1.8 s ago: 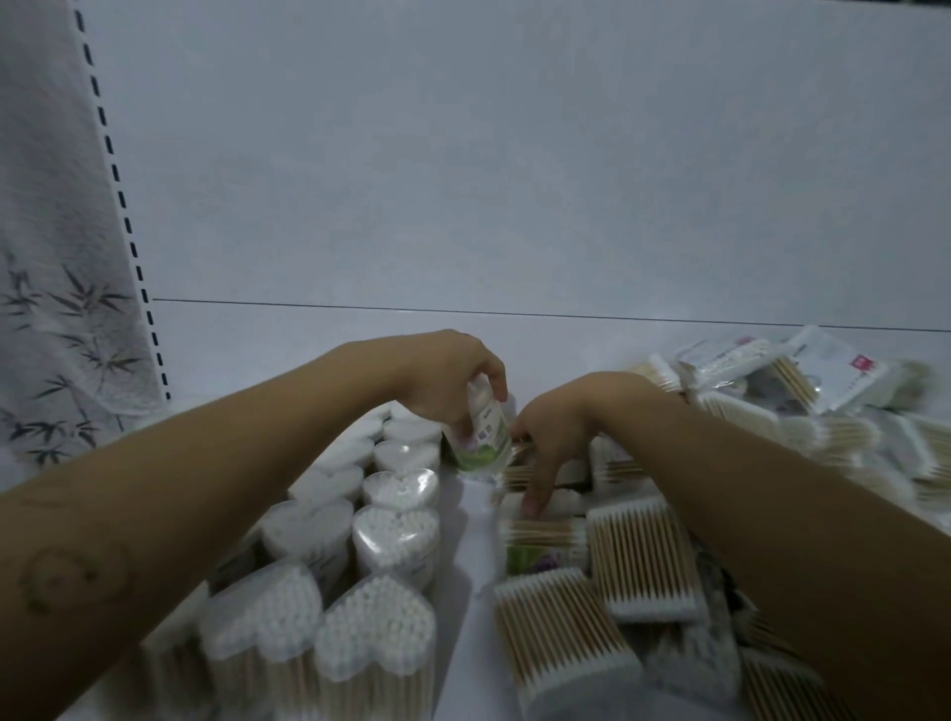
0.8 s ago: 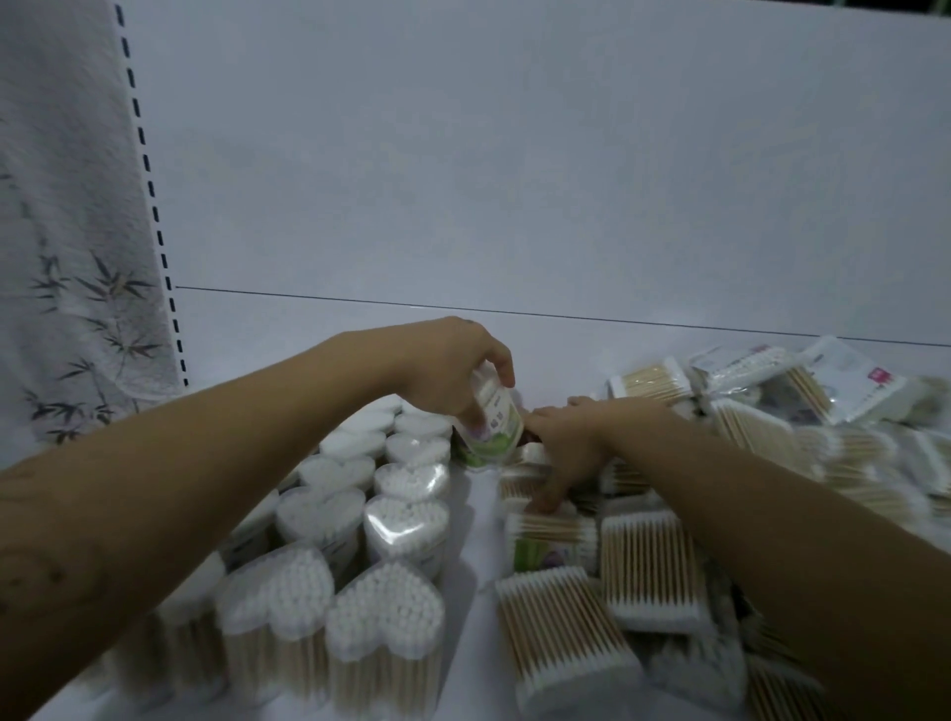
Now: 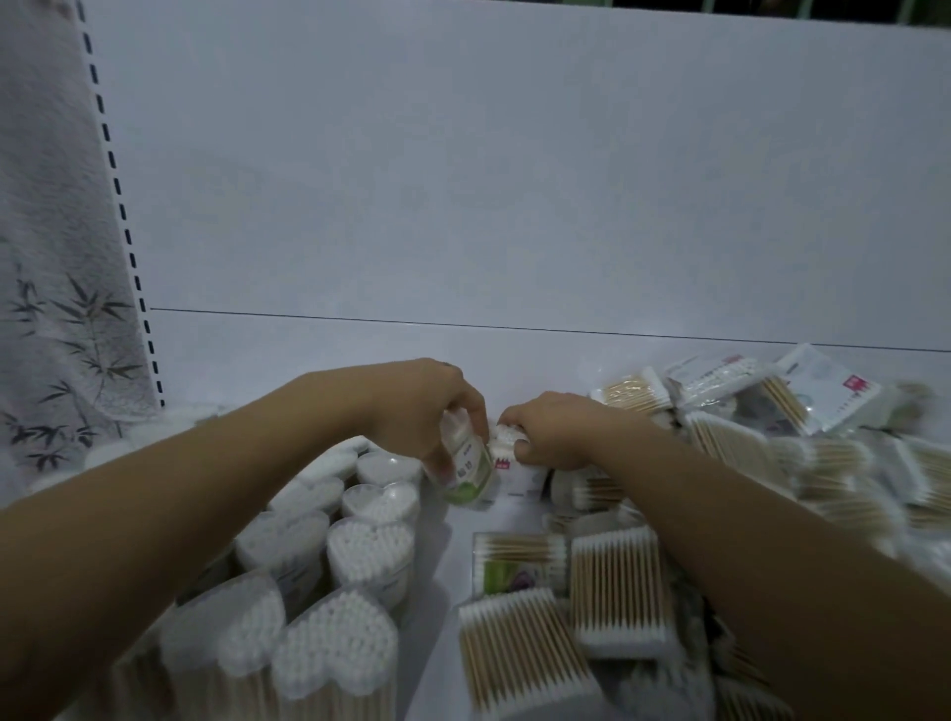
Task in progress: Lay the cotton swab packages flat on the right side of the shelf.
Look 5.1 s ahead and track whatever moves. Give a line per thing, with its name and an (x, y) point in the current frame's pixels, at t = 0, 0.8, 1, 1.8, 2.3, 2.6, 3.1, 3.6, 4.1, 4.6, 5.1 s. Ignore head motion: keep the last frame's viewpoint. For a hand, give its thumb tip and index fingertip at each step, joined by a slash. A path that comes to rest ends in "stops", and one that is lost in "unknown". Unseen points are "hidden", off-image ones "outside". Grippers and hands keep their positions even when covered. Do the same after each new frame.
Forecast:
swab tub with green label: (467, 461) (458, 482) stops
white swab packet with red logo: (516, 461) (497, 470) (507, 467) (665, 274) (792, 342) (838, 371) (874, 389) (896, 423) stops
swab tub with green label: hidden hidden hidden (575, 467) (575, 467) (575, 467) (575, 467) (575, 467) (575, 467) (499, 481) (543, 435)
left hand: (461, 480)/(494, 433) (463, 473)/(467, 434) (477, 474)/(461, 441) (570, 418)/(557, 388) (687, 424)/(666, 393) (708, 439)/(677, 422) (708, 438)/(681, 422) (604, 414)/(585, 390) (469, 468)/(465, 444) (430, 478)/(453, 443) (478, 474)/(472, 435)
right hand: (513, 444)/(497, 419) (502, 505)/(481, 414) (499, 482)/(501, 434) (660, 276)/(698, 250) (784, 325)/(830, 297) (869, 358)/(887, 332) (904, 388)/(943, 337) (737, 406)/(732, 339) (510, 455)/(502, 404) (478, 470)/(496, 433) (508, 391)/(553, 392)

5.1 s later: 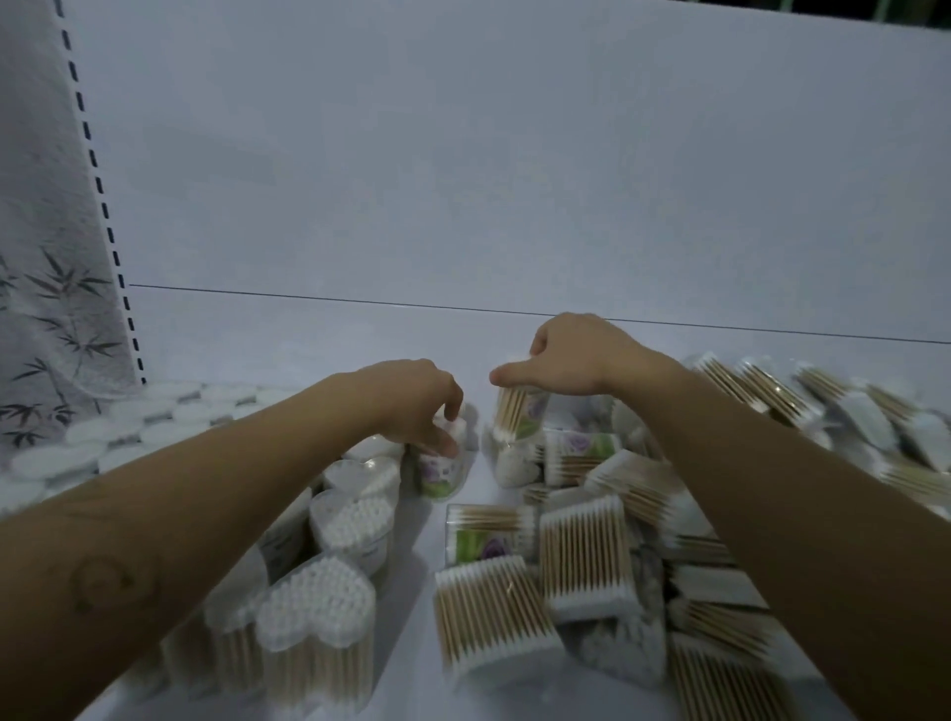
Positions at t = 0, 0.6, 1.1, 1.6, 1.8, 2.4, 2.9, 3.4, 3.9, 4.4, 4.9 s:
swab tub with green label: (519, 412) (542, 427) (471, 423) (444, 467) (431, 480) (431, 481) (432, 482) (432, 482) hidden hidden hidden
swab tub with green and purple label: (490, 534) (490, 534) (490, 534) (490, 534) (490, 534) (474, 531) (475, 507) (397, 411) (444, 500) (430, 508) (436, 511)
left hand: (459, 452)/(454, 415) (476, 429)/(475, 380) (450, 403)/(448, 379) (407, 444)/(406, 445) (395, 463)/(398, 462) (431, 495)/(442, 471) (414, 504)/(424, 433) (452, 460)/(381, 417) (363, 572)/(354, 533) (394, 637)/(346, 559) (441, 574)/(418, 508)
right hand: (488, 371)/(533, 373) (494, 359)/(553, 393) (465, 382)/(470, 336) (440, 462)/(443, 413) (423, 479)/(442, 433) (458, 538)/(452, 486) (486, 503)/(449, 471) (413, 408)/(423, 314) (456, 504)/(461, 450) (420, 511)/(432, 451) (525, 465)/(519, 427)

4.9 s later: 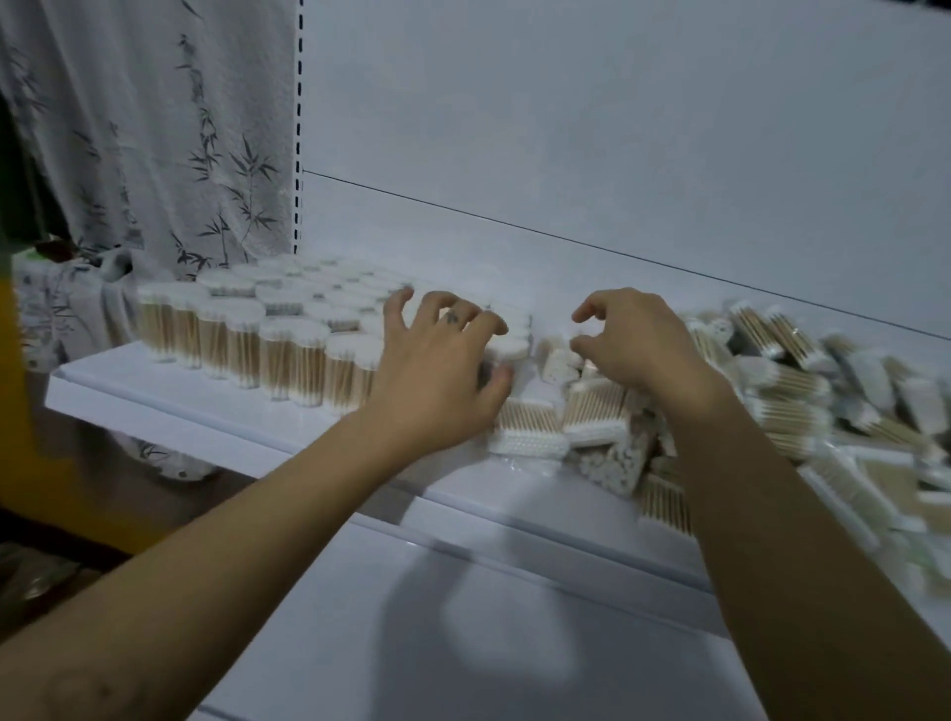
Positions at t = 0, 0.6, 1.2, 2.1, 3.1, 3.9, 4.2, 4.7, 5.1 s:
swab tub with green and purple label: hidden (617, 368) (600, 307) (532, 324) (507, 354) (500, 370) (503, 379) (508, 383) (502, 373)
flat rectangular swab packet: (597, 410) (597, 410) (597, 410) (597, 410) hidden (552, 405) (539, 409) (539, 400) hidden
left hand: (507, 362)/(497, 332) (546, 342)/(540, 337) (562, 304)/(563, 264) (525, 312)/(535, 287) (519, 346)/(528, 318) (520, 360)/(527, 326) (523, 370)/(530, 335) (520, 389)/(541, 353) (488, 349)/(519, 311)
right hand: (574, 332)/(576, 310) (588, 376)/(611, 351) (589, 271)/(611, 279) (522, 328)/(548, 288) (476, 391)/(550, 349) (535, 401)/(572, 380) (515, 413)/(555, 393) (531, 407)/(550, 374) (484, 385)/(526, 344)

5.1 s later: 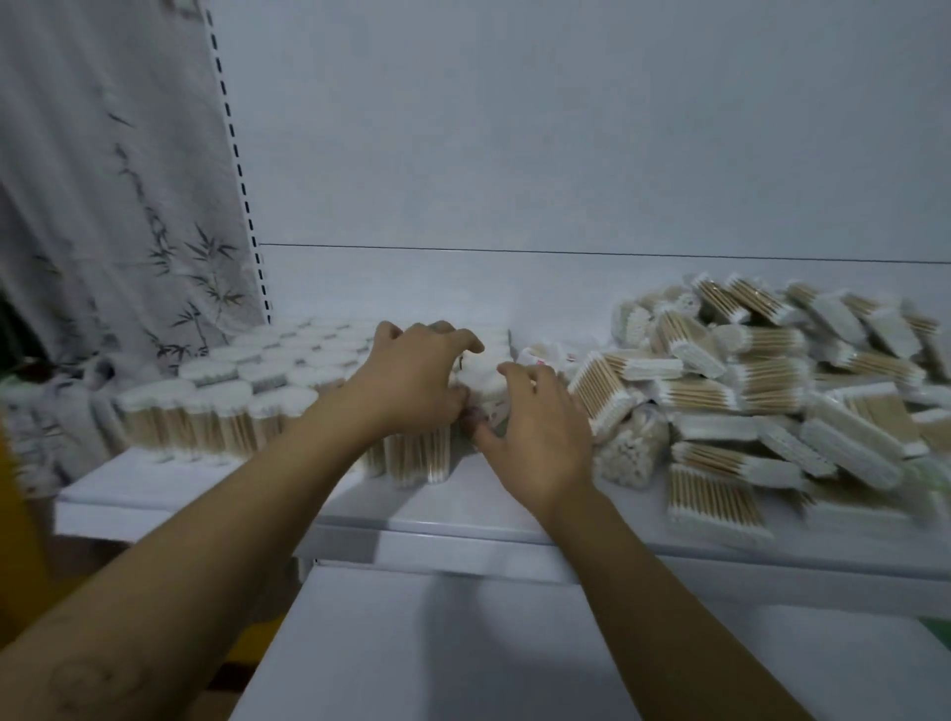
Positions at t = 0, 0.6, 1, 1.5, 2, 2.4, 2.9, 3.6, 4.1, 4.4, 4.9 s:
heart-shaped swab box: hidden hidden hidden hidden hidden hidden (637, 315) (637, 315) (637, 308) (641, 305) (626, 291)
left hand: (465, 379)/(487, 336) (461, 424)/(434, 382) (459, 427)/(445, 385) (450, 437)/(436, 386) (453, 435)/(437, 396) (474, 424)/(468, 384) (639, 338)/(627, 301) (630, 323)/(603, 286) (642, 344)/(629, 300) (641, 336)/(634, 302) (613, 290)/(632, 292)
right hand: (470, 414)/(501, 365) (470, 421)/(497, 355) (466, 427)/(488, 359) (460, 422)/(499, 362) (468, 429)/(506, 360) (537, 427)/(552, 367) (720, 380)/(722, 337) (665, 292)/(659, 270) (654, 297)/(652, 289) (654, 302)/(657, 300) (660, 304)/(668, 308)

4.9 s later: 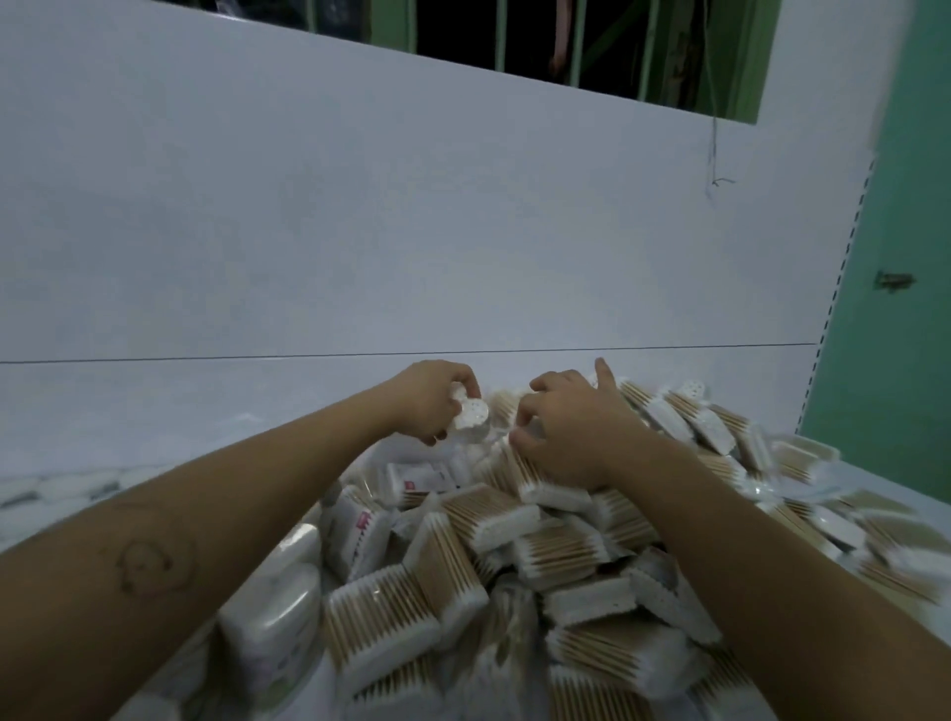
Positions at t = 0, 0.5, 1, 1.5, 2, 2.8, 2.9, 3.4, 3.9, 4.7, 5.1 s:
heart-shaped swab box: (468, 412) (461, 341) (385, 613) outside outside outside stops
white-backed swab packet: hidden hidden hidden hidden hidden hidden hidden (358, 584) (366, 536) (411, 479) (425, 397)
left hand: (452, 401)/(474, 401) (476, 354)/(443, 272) (363, 606)/(291, 520) outside/(188, 714) outside/(173, 695) outside/(163, 694) outside/(181, 718) (324, 510)/(322, 473) (334, 481)/(318, 457) (348, 447)/(340, 429) (352, 439)/(351, 420)
right hand: (508, 423)/(516, 421) (487, 305)/(492, 303) (394, 582)/(404, 490) outside/(281, 671) outside/(285, 627) outside/(288, 634) outside/(310, 643) (383, 478)/(374, 459) (315, 582)/(350, 501) (386, 467)/(392, 452) (411, 401)/(434, 383)

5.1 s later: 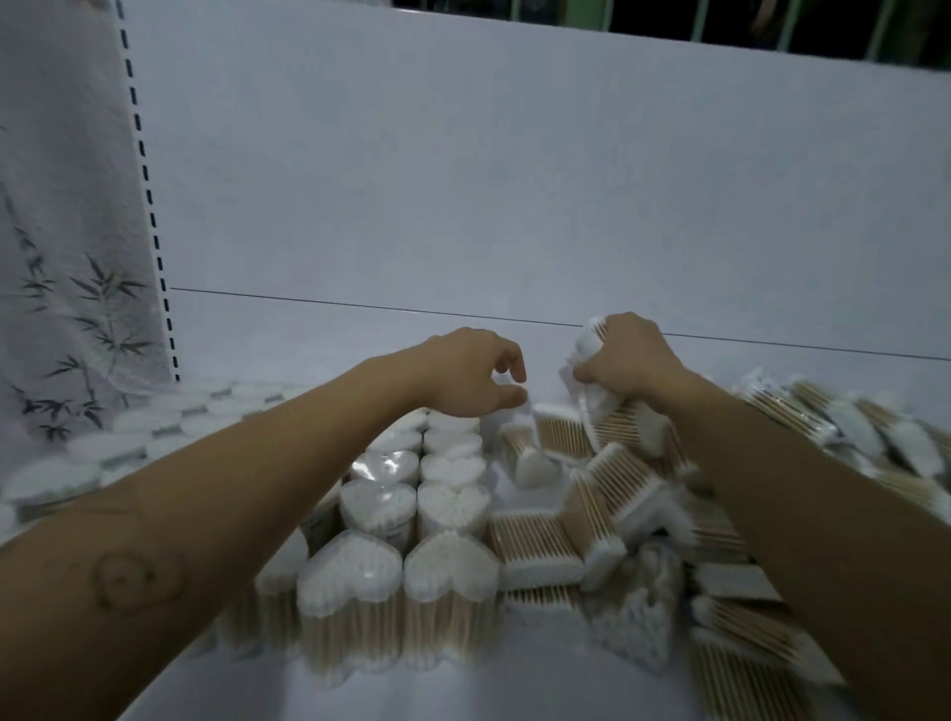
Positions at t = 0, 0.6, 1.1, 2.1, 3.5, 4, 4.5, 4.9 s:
white-backed swab packet: (593, 364) (677, 307) (670, 342) (745, 305) hidden (768, 361) stops
clear flat swab packet: (563, 433) (572, 414) (578, 400) (611, 342) hidden (720, 353) stops
small swab tub with green label: (525, 455) (525, 455) (525, 455) (525, 455) (525, 455) (525, 455) (532, 418) (533, 389)
left hand: (528, 391)/(523, 376) (559, 473)/(558, 427) (576, 362)/(554, 383) (609, 312)/(598, 330) (699, 357)/(664, 324) (521, 411)/(501, 379) (510, 415)/(502, 360) (556, 382)/(534, 347)
right hand: (573, 369)/(596, 355) (653, 319)/(672, 313) (653, 359)/(669, 345) (706, 299)/(717, 304) (701, 362)/(688, 329) (508, 449)/(517, 423) (542, 438)/(526, 392) (546, 408)/(542, 361)

